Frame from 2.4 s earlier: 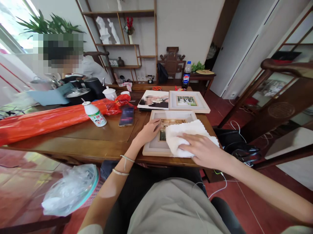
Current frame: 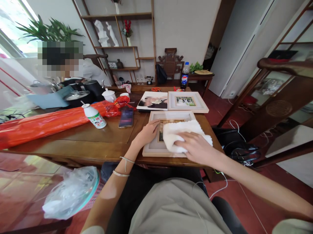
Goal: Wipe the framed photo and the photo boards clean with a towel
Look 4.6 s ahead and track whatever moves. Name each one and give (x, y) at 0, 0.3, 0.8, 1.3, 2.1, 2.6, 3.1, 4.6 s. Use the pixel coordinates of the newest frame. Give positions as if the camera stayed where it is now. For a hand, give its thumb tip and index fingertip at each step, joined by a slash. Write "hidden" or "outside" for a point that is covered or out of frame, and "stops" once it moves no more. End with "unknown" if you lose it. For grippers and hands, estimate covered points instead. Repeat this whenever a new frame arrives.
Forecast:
white towel: (186, 135) (192, 112) (187, 139) (184, 122) (183, 115) (170, 144) (193, 145) (190, 111)
right hand: (188, 149)/(175, 146) (190, 122)/(181, 118) (191, 155)/(176, 150) (184, 132)/(173, 129) (179, 126)/(170, 122) (164, 159)/(158, 155) (182, 156)/(176, 155) (188, 121)/(179, 114)

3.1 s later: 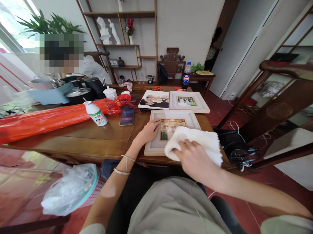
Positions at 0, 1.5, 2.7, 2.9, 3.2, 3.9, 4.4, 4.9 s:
white towel: (194, 144) (192, 111) (179, 127) (184, 144) (186, 132) (193, 142) (167, 110) (183, 112)
right hand: (183, 155)/(177, 154) (189, 121)/(181, 114) (177, 136)/(166, 132) (181, 158)/(169, 156) (182, 142)/(172, 138) (188, 144)/(183, 149) (168, 115)/(159, 114) (184, 119)/(175, 117)

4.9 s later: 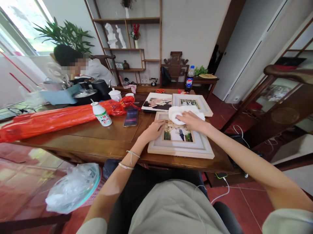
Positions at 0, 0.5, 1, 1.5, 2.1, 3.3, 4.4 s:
white towel: (185, 115) (195, 144) (196, 116) (193, 139) (193, 119) (193, 133) (191, 141)
right hand: (187, 121)/(177, 120) (199, 154)/(183, 151) (194, 125)/(186, 119) (194, 151)/(179, 147) (193, 129)/(182, 125) (199, 145)/(184, 135) (189, 156)/(175, 149)

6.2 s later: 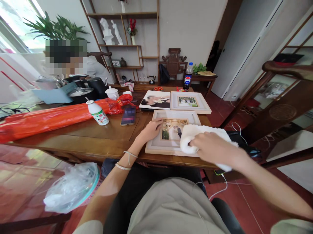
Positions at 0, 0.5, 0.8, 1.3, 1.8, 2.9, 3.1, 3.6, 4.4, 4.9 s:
white towel: (205, 143) (163, 104) (166, 111) (196, 117) (201, 118) (191, 113) (190, 119) (193, 125) (191, 145) (186, 114)
right hand: (202, 146)/(196, 149) (168, 113)/(157, 111) (168, 120)/(160, 115) (196, 124)/(186, 123) (200, 126)/(189, 125) (188, 122)/(180, 116) (187, 127)/(178, 124) (197, 135)/(183, 130) (199, 161)/(179, 157) (186, 122)/(175, 118)

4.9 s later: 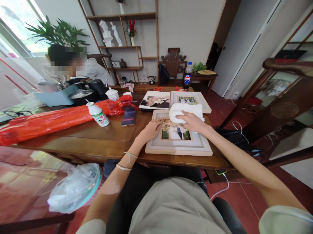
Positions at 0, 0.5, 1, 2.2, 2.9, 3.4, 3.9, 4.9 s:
white towel: (186, 113) (188, 142) (188, 111) (172, 142) (202, 124) (196, 126) (197, 122) (191, 127)
right hand: (186, 122)/(175, 117) (196, 156)/(174, 154) (187, 119)/(177, 117) (159, 153)/(158, 154) (198, 134)/(188, 131) (195, 137)/(184, 136) (200, 133)/(188, 125) (192, 139)/(179, 133)

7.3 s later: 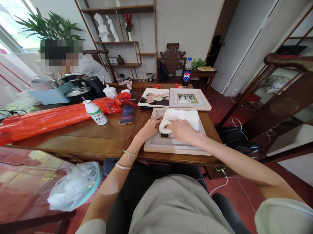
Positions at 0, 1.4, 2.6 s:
white towel: (180, 121) (164, 109) (190, 129)
right hand: (175, 130)/(168, 129) (168, 116)/(158, 114) (190, 139)/(176, 137)

